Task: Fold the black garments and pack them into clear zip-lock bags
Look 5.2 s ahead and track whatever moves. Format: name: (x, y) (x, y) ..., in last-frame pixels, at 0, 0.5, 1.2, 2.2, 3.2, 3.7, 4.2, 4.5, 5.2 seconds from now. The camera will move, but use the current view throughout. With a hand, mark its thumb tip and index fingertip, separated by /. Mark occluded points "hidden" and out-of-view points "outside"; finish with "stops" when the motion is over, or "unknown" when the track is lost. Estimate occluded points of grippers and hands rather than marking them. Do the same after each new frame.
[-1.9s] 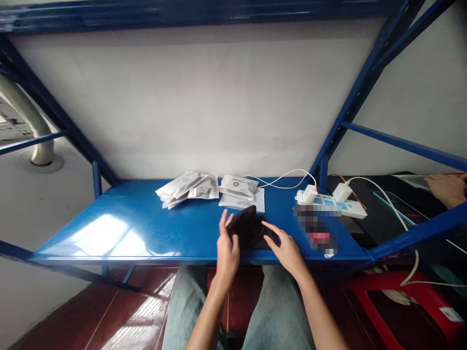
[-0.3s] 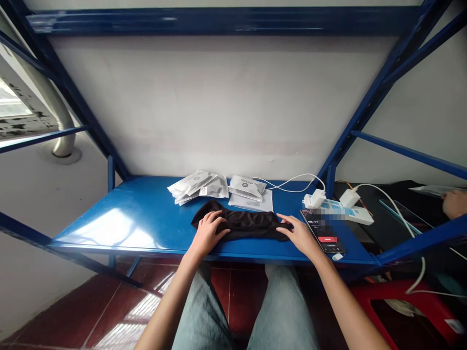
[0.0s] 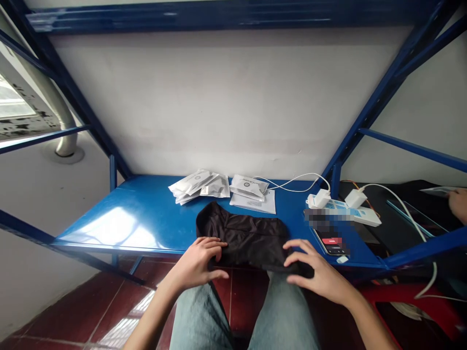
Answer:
black garment: (244, 240) (246, 236) (246, 235) (240, 227) (243, 231) (244, 231) (232, 237) stops
frosted zip-lock bag with logo: (249, 187) (249, 187) (249, 187) (249, 187) (249, 187) (249, 187) (247, 181) (256, 178) (253, 219)
left hand: (225, 266)/(220, 262) (239, 220)/(240, 210) (248, 210)/(246, 201) (231, 238)/(230, 215) (245, 225)/(243, 209) (242, 218)/(240, 210) (236, 186)/(237, 181) (245, 180)/(248, 177) (268, 236)/(271, 229)
right hand: (290, 271)/(287, 266) (273, 214)/(266, 210) (255, 202)/(254, 195) (262, 237)/(261, 216) (254, 226)/(254, 211) (254, 220)/(254, 211) (255, 176)/(257, 174) (262, 173)/(263, 170) (286, 235)/(279, 233)

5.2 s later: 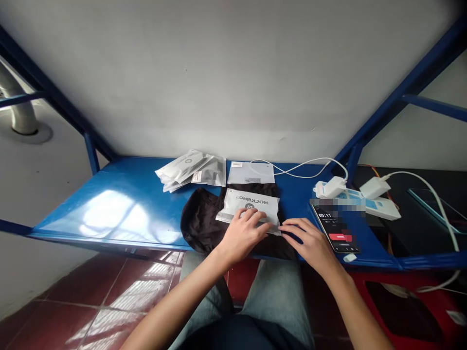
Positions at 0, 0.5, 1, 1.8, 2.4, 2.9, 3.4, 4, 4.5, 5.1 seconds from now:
black garment: hidden hidden hidden (246, 219) (256, 228) (256, 228) (256, 228) (256, 223) (265, 212) (243, 204)
frosted zip-lock bag with logo: (250, 210) (258, 207) (255, 209) (252, 202) (251, 197) (251, 172) (248, 171) (252, 171) stops
left hand: (265, 234)/(270, 225) (250, 223)/(251, 222) (236, 224)/(235, 224) (233, 198)/(227, 184) (234, 194)/(234, 181) (246, 173)/(250, 164) (251, 176)/(251, 173) (265, 246)/(261, 232) (287, 219)/(273, 208) (203, 216)/(205, 197)
right hand: (287, 233)/(279, 230) (296, 223)/(290, 222) (288, 242)/(274, 234) (252, 216)/(243, 205) (268, 198)/(270, 187) (254, 170)/(254, 161) (258, 170)/(259, 159) (271, 229)/(269, 213) (282, 204)/(277, 194) (279, 218)/(276, 203)

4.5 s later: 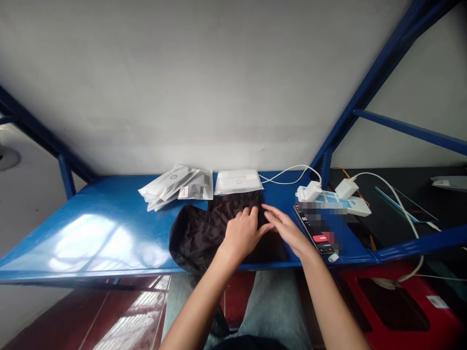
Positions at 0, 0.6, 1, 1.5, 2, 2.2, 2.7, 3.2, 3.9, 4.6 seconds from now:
black garment: (252, 222) (230, 216) (230, 219) (234, 221) (232, 235) (232, 234) (228, 232) (225, 235) (229, 234) (220, 248)
left hand: (271, 227)/(259, 218) (189, 233)/(191, 213) (199, 214)/(200, 192) (212, 221)/(213, 214) (212, 229)/(218, 219) (216, 206)/(219, 206) (227, 223)/(225, 209) (220, 238)/(217, 219) (227, 225)/(223, 209) (170, 203)/(167, 195)
right hand: (266, 213)/(261, 203) (266, 227)/(262, 212) (269, 221)/(265, 208) (268, 223)/(265, 217) (275, 233)/(266, 222) (266, 208)/(260, 207) (235, 225)/(237, 207) (233, 241)/(231, 222) (240, 228)/(240, 212) (203, 187)/(204, 182)

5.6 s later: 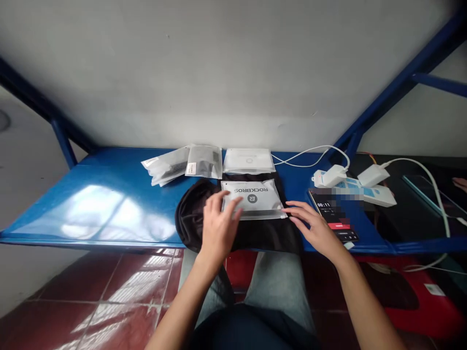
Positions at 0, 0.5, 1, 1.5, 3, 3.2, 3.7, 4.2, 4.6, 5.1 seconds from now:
black garment: hidden hidden hidden (246, 203) (252, 220) (252, 220) (252, 220) (274, 194) (268, 199) (246, 198)
frosted zip-lock bag with logo: (252, 199) (247, 198) (254, 198) (255, 193) (250, 155) (248, 161) stops
left hand: (240, 209)/(242, 198) (285, 216)/(279, 212) (232, 220)/(229, 211) (238, 199)/(237, 201) (232, 148)/(238, 135) (242, 163)/(243, 156) (241, 168)/(236, 162) (268, 197)/(266, 176) (292, 229)/(277, 206) (222, 202)/(219, 178)
right hand: (290, 217)/(280, 213) (288, 213)/(280, 214) (291, 216)/(284, 215) (260, 216)/(248, 200) (263, 150)/(264, 141) (246, 160)/(248, 150) (260, 161)/(258, 151) (285, 197)/(285, 177) (300, 211)/(296, 199) (277, 212)/(273, 207)

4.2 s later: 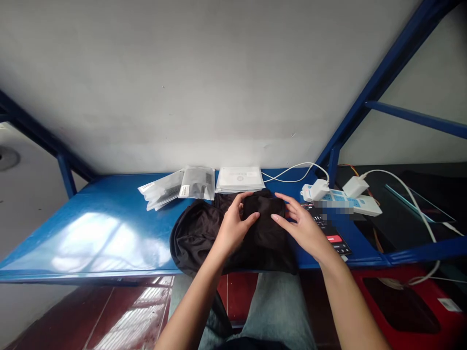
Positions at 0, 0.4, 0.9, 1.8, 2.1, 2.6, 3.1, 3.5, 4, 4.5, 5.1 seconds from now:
black garment: (261, 212) (259, 217) (237, 217) (229, 229) (234, 239) (235, 239) (230, 231) (227, 237) (222, 240) (209, 248) (209, 248)
left hand: (256, 215)/(252, 195) (283, 246)/(267, 223) (213, 223)/(210, 199) (192, 221)/(197, 206) (208, 252)/(208, 248) (221, 198)/(224, 196) (223, 227)/(223, 211) (223, 233)/(220, 214) (219, 227)/(216, 210) (176, 207)/(176, 197) (181, 190)/(182, 197)
right hand: (271, 214)/(271, 195) (287, 227)/(284, 214) (267, 229)/(264, 224) (271, 223)/(273, 220) (285, 249)/(283, 246) (265, 207)/(257, 200) (235, 234)/(237, 214) (236, 239)/(235, 219) (235, 223)/(234, 207) (220, 207)/(219, 200) (193, 176)/(196, 171)

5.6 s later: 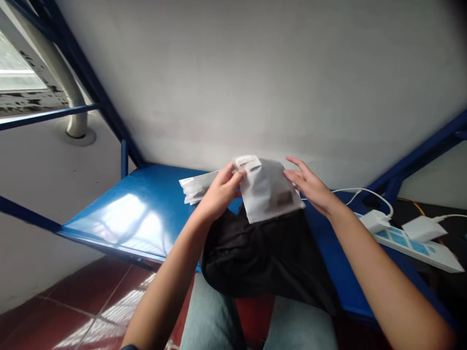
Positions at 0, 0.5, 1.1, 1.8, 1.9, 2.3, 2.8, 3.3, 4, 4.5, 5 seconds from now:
black garment: hidden hidden hidden hidden hidden (282, 252) (279, 248) (280, 271) (280, 271) (280, 271) (277, 253)
frosted zip-lock bag with white sticker: (268, 190) (280, 238) (280, 236) (290, 243) (292, 244) (297, 241) (286, 240) (281, 233) (285, 181) (278, 190) (285, 191)
left hand: (247, 175)/(253, 172) (309, 279)/(311, 268) (316, 269)/(311, 265) (273, 266)/(268, 255) (276, 260)/(273, 257) (276, 243)/(277, 244) (261, 229)/(254, 209) (258, 223)/(253, 209) (268, 172)/(269, 162) (268, 195)/(270, 188) (286, 255)/(279, 225)
right hand: (284, 175)/(284, 162) (330, 269)/(314, 258) (328, 273)/(320, 268) (342, 284)/(330, 269) (340, 293)/(325, 279) (315, 286)/(295, 269) (289, 258)/(276, 242) (325, 262)/(310, 252) (305, 178)/(307, 168) (276, 196)/(275, 186) (307, 272)/(305, 248)

